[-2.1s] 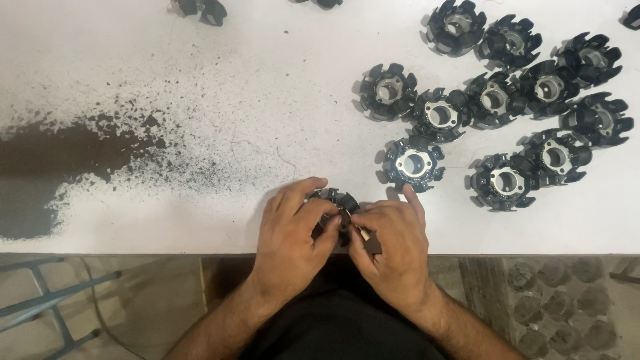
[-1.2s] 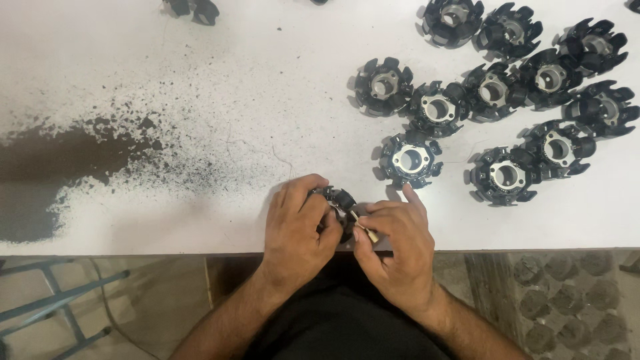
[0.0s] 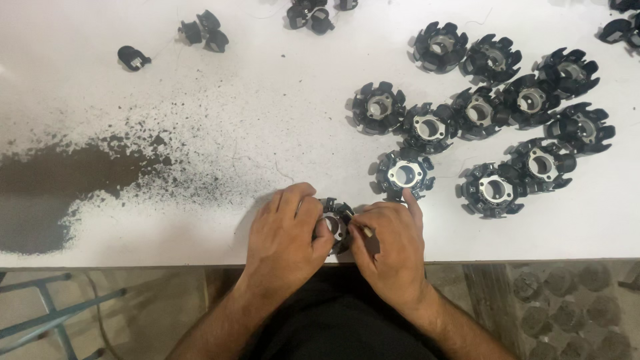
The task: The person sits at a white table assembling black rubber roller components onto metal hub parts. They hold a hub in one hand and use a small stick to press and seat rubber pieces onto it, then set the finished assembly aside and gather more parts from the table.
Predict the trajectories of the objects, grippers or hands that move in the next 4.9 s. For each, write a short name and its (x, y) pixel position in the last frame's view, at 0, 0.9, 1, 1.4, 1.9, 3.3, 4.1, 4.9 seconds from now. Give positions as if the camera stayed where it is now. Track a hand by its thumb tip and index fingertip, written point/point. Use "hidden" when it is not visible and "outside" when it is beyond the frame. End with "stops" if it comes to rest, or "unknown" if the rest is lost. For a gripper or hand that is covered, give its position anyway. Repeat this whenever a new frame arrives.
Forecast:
small blade with cream taped handle: (364, 229) (365, 226) (364, 226) (364, 226) (359, 237) (433, 233) stops
black toothed ring with metal hub: (331, 226) (330, 228) (330, 227) (330, 228) (335, 232) (407, 171) (533, 109) hidden
black toothed ring with metal hub: (405, 175) (405, 175) (405, 175) (405, 175) (405, 175) (405, 178) (526, 116) hidden
black toothed ring with metal hub: (542, 164) (542, 164) (542, 164) (542, 164) (542, 164) (542, 164) outside outside
black toothed ring with metal hub: (494, 189) (494, 189) (494, 189) (494, 189) (494, 189) (486, 192) outside outside
left hand: (325, 223)/(317, 208) (316, 218)/(318, 208) (319, 223)/(319, 215) (320, 225)/(322, 216) (324, 224)/(321, 217) (427, 202)/(418, 134) (539, 137)/(568, 69) (498, 133)/(504, 65)
right hand: (354, 229)/(358, 219) (353, 230)/(356, 219) (353, 229)/(356, 218) (354, 231)/(356, 217) (347, 236)/(349, 228) (454, 213)/(481, 198) (578, 157)/(630, 140) (569, 128)/(584, 113)

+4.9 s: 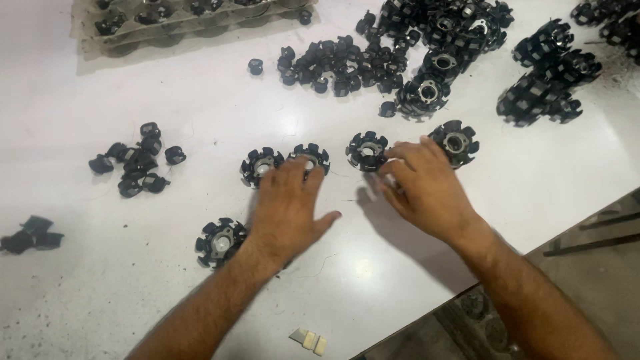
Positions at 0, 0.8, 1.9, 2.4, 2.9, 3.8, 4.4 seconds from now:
small blade with cream taped handle: (309, 341) (309, 341) (309, 341) (309, 341) (309, 341) (58, 351) (260, 334)
black toothed ring with metal hub: (221, 243) (221, 243) (308, 208) (452, 139) hidden hidden hidden
black toothed ring with metal hub: hidden (276, 246) (308, 207) (452, 138) hidden hidden hidden
black toothed ring with metal hub: (368, 151) (303, 164) (445, 187) (505, 140) hidden hidden hidden
left hand: (336, 216)/(315, 165) (291, 275)/(281, 217) (325, 230)/(306, 170) (462, 164)/(448, 100) (204, 214)/(209, 208) outside outside
right hand: (386, 190)/(388, 178) (301, 189)/(312, 164) (435, 212)/(446, 189) (477, 152)/(502, 126) (343, 324)/(344, 299) (91, 326)/(96, 306) (279, 304)/(280, 299)

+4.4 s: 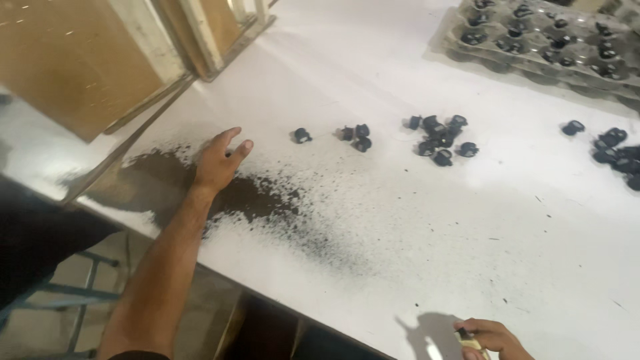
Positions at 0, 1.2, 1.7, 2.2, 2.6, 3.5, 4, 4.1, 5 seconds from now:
small blade with cream taped handle: (468, 340) outside (493, 352) (498, 351) (461, 350) outside outside stops
small black spool with wire: hidden hidden (393, 322) (411, 337) (415, 343) (418, 352) stops
left hand: (264, 128)/(247, 110) (391, 306)/(377, 280) (390, 335)/(399, 309) (392, 359)/(414, 338) (398, 350)/(412, 340) outside/(405, 355) outside outside (396, 358)/(398, 351)
right hand: (450, 328)/(452, 325) outside/(488, 359) outside/(472, 354) outside/(493, 359) outside/(441, 352) outside outside stops

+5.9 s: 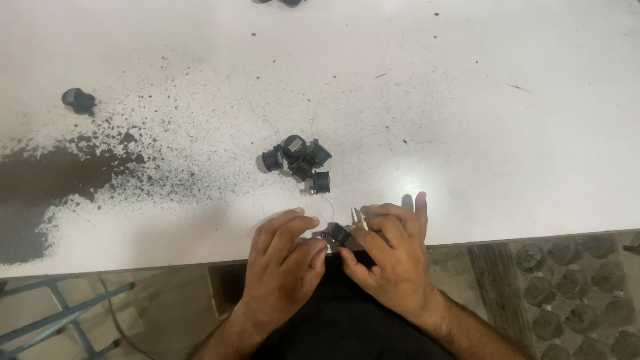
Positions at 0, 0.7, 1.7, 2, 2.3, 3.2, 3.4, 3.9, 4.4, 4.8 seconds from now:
small blade with cream taped handle: (361, 220) (367, 246) (395, 205) (390, 203) (370, 195) (370, 241) (356, 256) (353, 255) (350, 262) (347, 253)
small black spool with wire: (337, 234) (340, 235) (395, 193) (462, 127) stops
small black spool with wire: (320, 182) (320, 182) (320, 182) (317, 177) (335, 220) (340, 230) stops
left hand: (323, 252)/(321, 242) (328, 246)/(320, 243) (325, 216)/(310, 204) (309, 195)/(332, 170) (328, 231)/(332, 202) (332, 249)/(330, 238) (332, 248)/(330, 239) (339, 248)/(336, 244) (332, 244)/(330, 240) (328, 247)/(331, 239)
right hand: (344, 252)/(352, 232) (357, 262)/(362, 254) (392, 219)/(397, 213) (394, 223)/(379, 213) (356, 241)/(359, 210) (359, 255)/(364, 246) (352, 260)/(357, 255) (349, 258)/(352, 254) (348, 269)/(350, 265) (348, 257)/(348, 258)

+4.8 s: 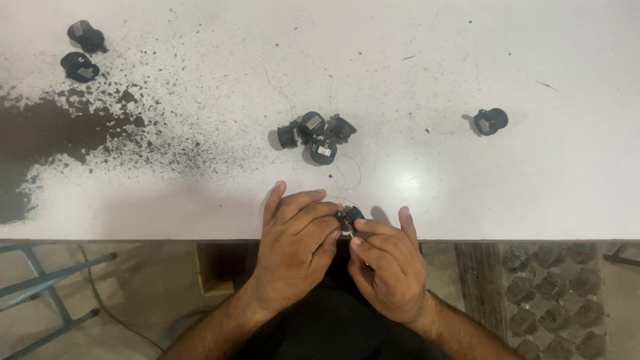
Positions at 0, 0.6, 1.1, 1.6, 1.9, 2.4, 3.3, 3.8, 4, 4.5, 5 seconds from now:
small blade with cream taped handle: (354, 241) (372, 197) (370, 200) (368, 205) (362, 248) (361, 235) (372, 220) (412, 191) (379, 191) (370, 196) (370, 240)
small black spool with wire: (351, 219) (353, 217) (353, 219) (351, 224) (356, 223) (361, 223) (369, 204) (443, 147) stops
small black spool with wire: (323, 151) (323, 151) (323, 151) (323, 151) (323, 151) (323, 151) (323, 151) (323, 151) (335, 178) (351, 209) (351, 212)
left hand: (335, 233)/(339, 225) (338, 226)/(350, 201) (332, 236)/(337, 225) (329, 232)/(325, 224) (339, 237)/(330, 235) (345, 238)/(337, 235) (353, 223)/(346, 222) (333, 165)/(299, 151) (343, 191)/(330, 164) (351, 230)/(348, 220) (342, 231)/(337, 218)
right hand: (354, 245)/(356, 246) (352, 232)/(364, 207) (348, 235)/(363, 215) (350, 241)/(362, 219) (360, 255)/(365, 248) (362, 246)/(365, 241) (374, 236)/(377, 230) (411, 210)/(406, 202) (373, 223)/(369, 203) (351, 228)/(360, 206) (364, 242)/(375, 236)

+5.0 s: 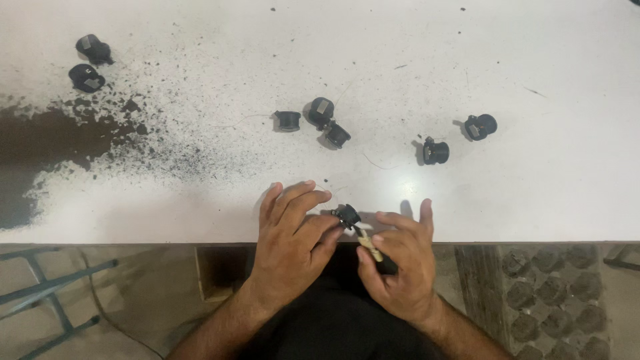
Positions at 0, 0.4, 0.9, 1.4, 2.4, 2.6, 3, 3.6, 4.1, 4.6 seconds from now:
small blade with cream taped handle: (366, 243) (356, 239) (354, 242) (349, 240) (366, 199) (359, 200) (361, 199) (356, 246) (356, 234) (410, 191)
small black spool with wire: (346, 215) (348, 215) (347, 217) (346, 217) (344, 217) (341, 220) (342, 219) (347, 222) (353, 220) (436, 159)
left hand: (339, 234)/(333, 222) (333, 232)/(331, 228) (336, 231)/(333, 225) (333, 232)/(334, 227) (322, 230)/(323, 220) (333, 236)/(332, 228) (322, 227)/(316, 226) (331, 240)/(327, 232) (339, 239)/(335, 233) (347, 155)/(331, 141)
right hand: (361, 246)/(370, 239) (353, 244)/(360, 240) (351, 247)/(356, 244) (351, 249)/(353, 247) (346, 233)/(356, 209) (343, 238)/(352, 213) (346, 240)/(354, 212) (353, 250)/(357, 245) (358, 243)/(363, 235) (407, 211)/(403, 202)

